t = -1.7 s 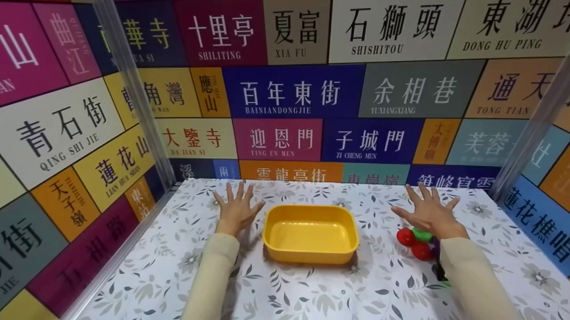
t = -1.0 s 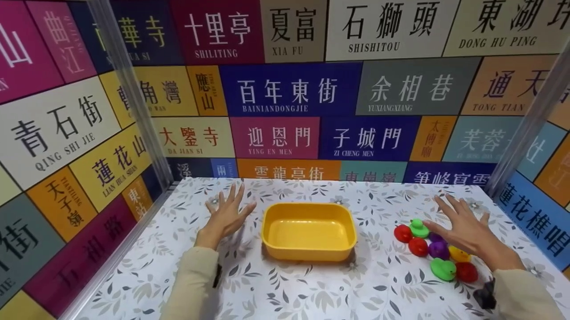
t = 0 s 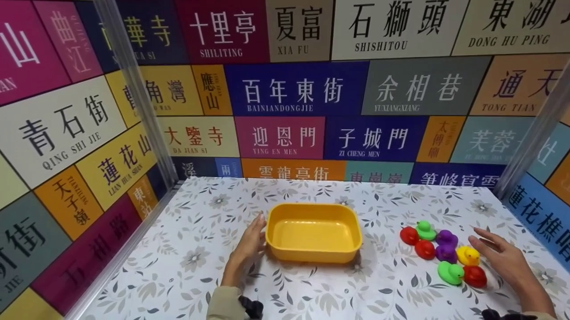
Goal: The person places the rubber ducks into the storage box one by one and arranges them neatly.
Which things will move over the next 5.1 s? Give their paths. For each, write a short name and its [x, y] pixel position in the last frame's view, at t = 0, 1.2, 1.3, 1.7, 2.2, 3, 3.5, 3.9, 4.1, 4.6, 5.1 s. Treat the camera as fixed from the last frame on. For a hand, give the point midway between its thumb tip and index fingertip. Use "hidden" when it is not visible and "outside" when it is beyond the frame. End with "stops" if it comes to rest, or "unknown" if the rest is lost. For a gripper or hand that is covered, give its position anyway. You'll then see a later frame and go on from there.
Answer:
yellow rubber duck: [468, 256] [466, 255] [467, 255] [467, 253] [463, 237] [431, 229] [406, 225] [389, 224] [377, 224] [355, 220] [337, 215]
left hand: [269, 209] [274, 221] stops
right hand: [480, 227] [474, 245] [475, 245] [474, 239] [473, 226] [439, 217] [408, 217] [391, 215] [379, 215] [358, 212] [340, 207]

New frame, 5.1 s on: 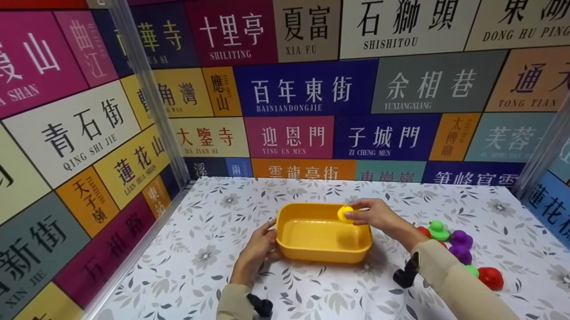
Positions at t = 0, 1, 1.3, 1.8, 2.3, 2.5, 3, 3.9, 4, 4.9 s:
yellow rubber duck: [346, 214] [321, 215] [313, 216] [301, 219] [296, 223] stops
right hand: [350, 207] [326, 208] [318, 209] [306, 211] [299, 216] [299, 217] [311, 209] [361, 211] [367, 211] [481, 228]

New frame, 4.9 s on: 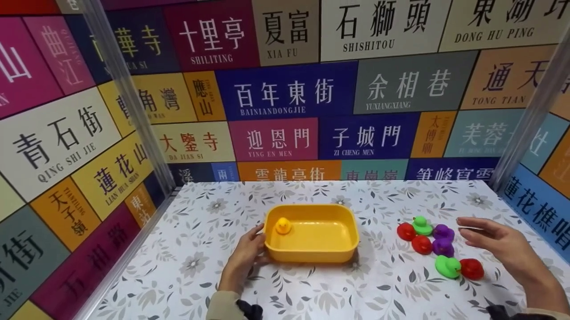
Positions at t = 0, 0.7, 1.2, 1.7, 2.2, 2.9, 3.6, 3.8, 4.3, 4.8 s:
red rubber duck: [471, 268] [471, 268] [471, 270] [471, 270] [476, 263] [463, 239] [428, 228] [418, 226] [397, 219] [364, 215]
right hand: [460, 221] [475, 247] [471, 254] [468, 260] [474, 250] [464, 229] [431, 220] [421, 217] [400, 210] [367, 206]

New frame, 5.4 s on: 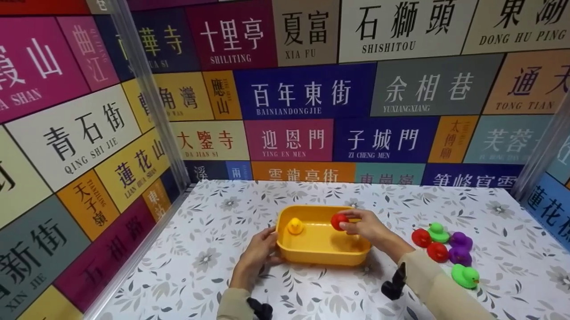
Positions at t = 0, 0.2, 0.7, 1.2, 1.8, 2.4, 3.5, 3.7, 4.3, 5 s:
red rubber duck: [340, 222] [332, 221] [320, 222] [314, 224] stops
right hand: [343, 215] [336, 214] [325, 215] [318, 217] [315, 219] [320, 215] [395, 178] [415, 178] [471, 189] [481, 208]

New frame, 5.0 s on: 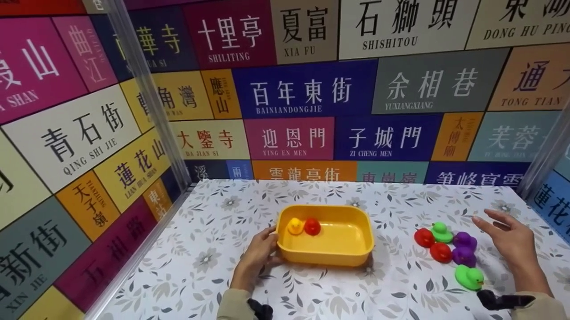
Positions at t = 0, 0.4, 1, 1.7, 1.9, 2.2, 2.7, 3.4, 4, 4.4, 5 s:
purple rubber duck: [464, 241] [464, 241] [464, 240] [465, 239] [465, 239] [469, 231] [455, 218] [429, 215] [395, 217] [374, 212] [348, 212]
right hand: [486, 207] [477, 218] [472, 224] [467, 228] [467, 228] [474, 219] [464, 206] [435, 205] [398, 208] [378, 204] [351, 205]

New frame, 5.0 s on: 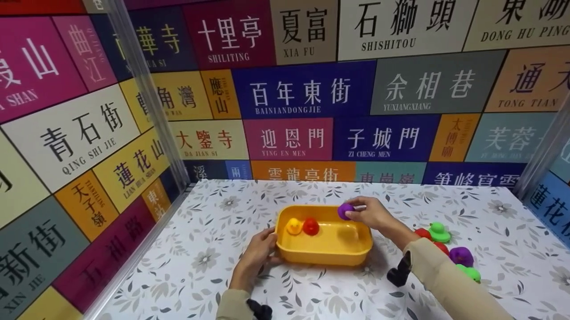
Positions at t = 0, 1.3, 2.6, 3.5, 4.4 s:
purple rubber duck: [346, 212] [328, 227] stops
right hand: [350, 205] [331, 220] [406, 193] [443, 212] [441, 221]

